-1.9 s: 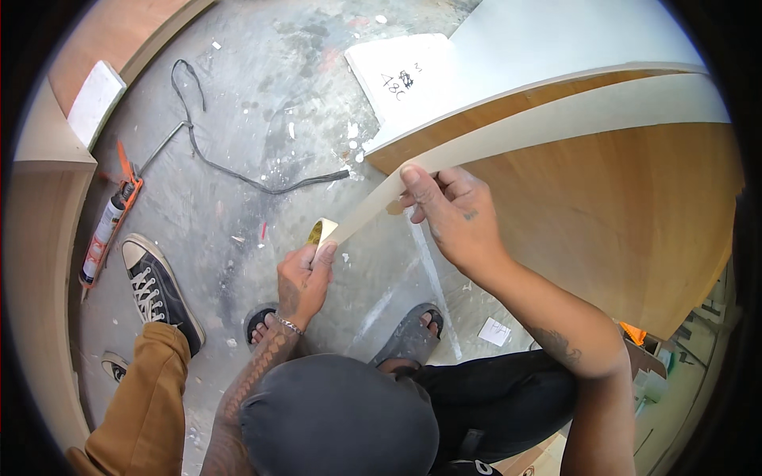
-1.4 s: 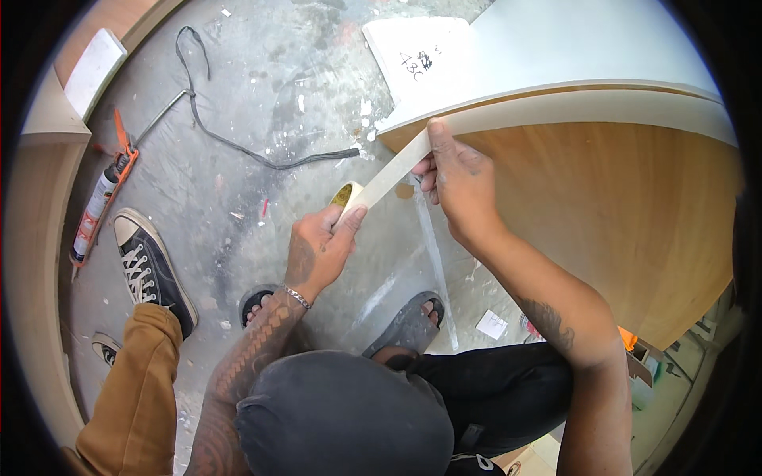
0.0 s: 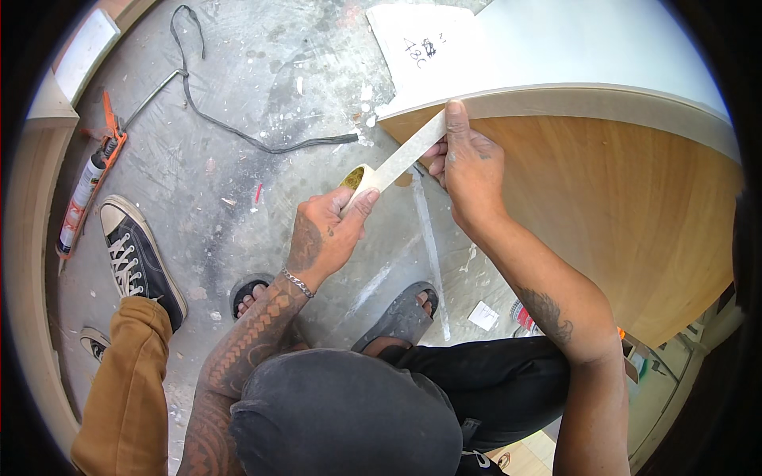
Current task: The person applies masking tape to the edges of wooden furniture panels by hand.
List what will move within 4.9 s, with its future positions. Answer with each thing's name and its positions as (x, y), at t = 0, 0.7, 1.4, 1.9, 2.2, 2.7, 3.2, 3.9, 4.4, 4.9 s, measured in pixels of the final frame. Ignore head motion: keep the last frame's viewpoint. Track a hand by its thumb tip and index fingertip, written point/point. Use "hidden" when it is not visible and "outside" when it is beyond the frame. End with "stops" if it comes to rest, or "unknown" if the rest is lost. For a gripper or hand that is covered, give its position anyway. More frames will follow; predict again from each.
roll of cream masking tape: (360, 186) (347, 182) (345, 186) (339, 192) (351, 187) (349, 187) (348, 187) (283, 283) (240, 337) (279, 277)
left hand: (372, 190)/(363, 212) (362, 185)/(355, 204) (357, 182)/(350, 202) (356, 186)/(349, 206) (358, 187)/(353, 205) (360, 191)/(354, 207) (360, 193)/(354, 206) (293, 306)/(289, 303) (244, 345)/(246, 352) (275, 286)/(277, 293)
right hand: (452, 100)/(431, 144) (426, 119)/(422, 169) (514, 171)/(524, 103) unknown

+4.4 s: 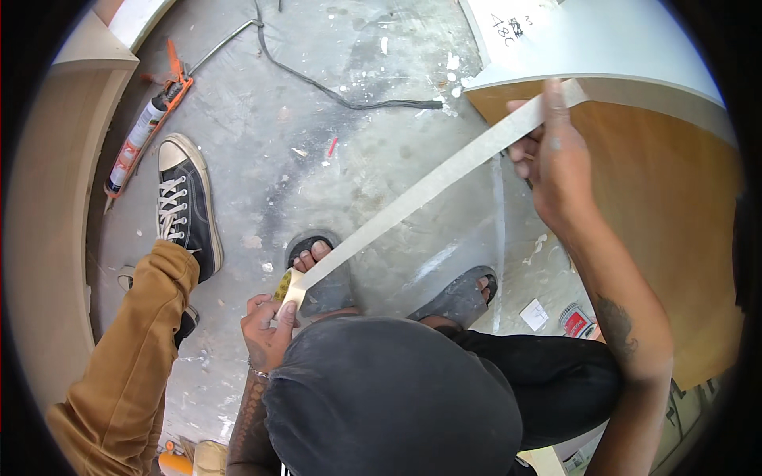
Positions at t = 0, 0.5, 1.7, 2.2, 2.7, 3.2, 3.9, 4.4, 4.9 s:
roll of cream masking tape: (289, 292) (344, 236) (400, 202) (403, 199) (400, 197) (411, 175) (397, 172) (394, 166) (404, 176)
left hand: (292, 301)/(292, 309) (339, 244)/(339, 252) (407, 217)/(404, 210) (410, 215)/(409, 207) (412, 212)/(411, 203) (415, 186)/(412, 186) (399, 178)/(398, 180) (398, 177)/(396, 177) (413, 189)/(413, 187)
right hand: (547, 80)/(509, 112) (466, 99)/(461, 124) (470, 91)/(469, 113) (472, 92)/(469, 112) (472, 90)/(471, 113) (468, 103)/(472, 120) (506, 115)/(495, 85) unknown

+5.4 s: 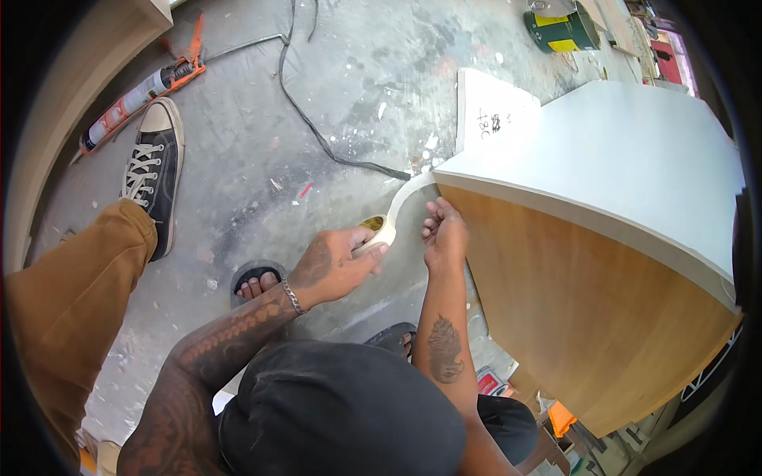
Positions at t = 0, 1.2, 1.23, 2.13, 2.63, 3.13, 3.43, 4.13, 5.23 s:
roll of cream masking tape: (375, 234) (368, 236) (368, 236) (377, 255) (382, 286) (369, 270) (373, 268) (364, 269) (375, 273)
left hand: (379, 246)/(375, 247) (374, 246)/(372, 246) (373, 246)/(372, 246) (377, 275)/(372, 270) (363, 299)/(365, 297) (359, 275)/(357, 285) (361, 274)/(363, 271) (345, 265)/(349, 268) (361, 269)/(362, 272)
right hand: (442, 201)/(436, 194) (425, 171)/(418, 176) (424, 171)/(417, 176) (408, 179)/(400, 193) (430, 196)/(422, 210) (428, 177)/(419, 203) (429, 176)/(417, 195) (445, 187)/(434, 166) (716, 293)/(713, 210)

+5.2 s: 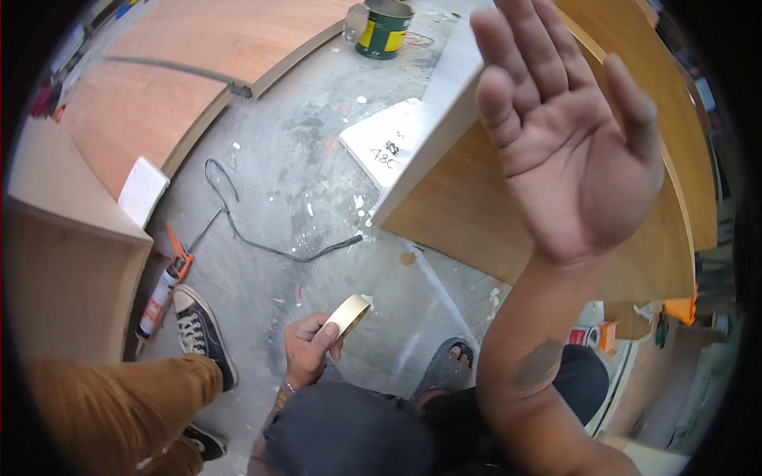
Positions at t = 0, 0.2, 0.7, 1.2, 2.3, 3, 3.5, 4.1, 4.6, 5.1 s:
roll of cream masking tape: (345, 319) (345, 314) (343, 300) (337, 266) (318, 263) (325, 273) (329, 284) (327, 287) (311, 290) (297, 248)
left hand: (329, 322)/(340, 323) (329, 317)/(343, 323) (337, 304)/(347, 309) (330, 269)/(342, 276) (305, 267)/(322, 272) (309, 274)/(330, 278) (310, 286)/(330, 292) (309, 291)/(326, 293) (291, 292)/(312, 297) (266, 240)/(290, 255)
right hand: (576, 72)/(472, 31) (439, 137)/(417, 112) (372, 243)/(376, 230) (385, 238)/(384, 212) (377, 230)/(376, 228) (397, 208)/(385, 209) (468, 106)/(429, 104) (476, 109)/(451, 88) (370, 225)/(365, 224) (422, 198)/(403, 194)

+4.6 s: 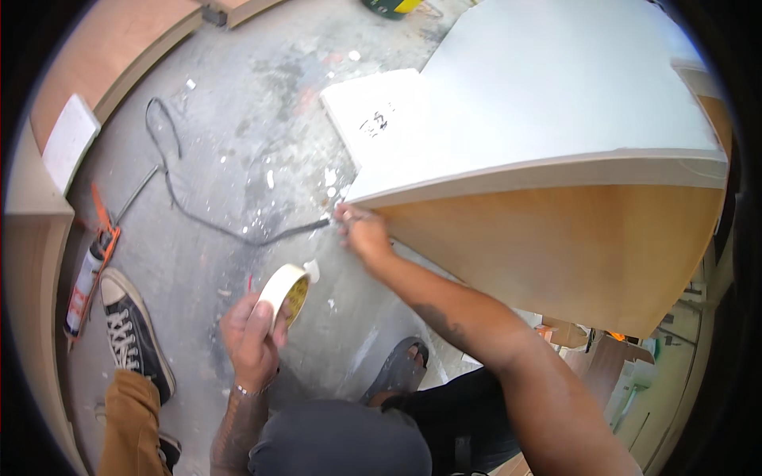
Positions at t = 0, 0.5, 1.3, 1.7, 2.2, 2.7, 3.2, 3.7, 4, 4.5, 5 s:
roll of cream masking tape: (283, 297) (299, 269) hidden hidden hidden hidden hidden hidden hidden hidden hidden
left hand: (260, 301)/(283, 304) (257, 260)/(285, 275) unknown
right hand: (344, 209)/(335, 206) (461, 221)/(431, 205) unknown

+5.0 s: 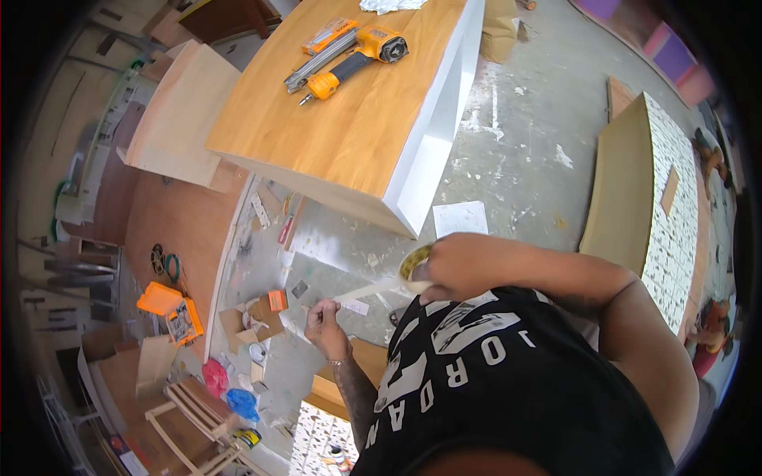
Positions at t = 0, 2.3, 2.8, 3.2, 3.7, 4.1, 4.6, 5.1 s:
left hand: (329, 302)/(328, 298) (374, 209)/(373, 204) (374, 211)/(372, 205) (374, 212)/(372, 207) (378, 205)/(361, 216) (385, 203)/(382, 209) (407, 185)/(369, 182) (401, 121)/(386, 115)

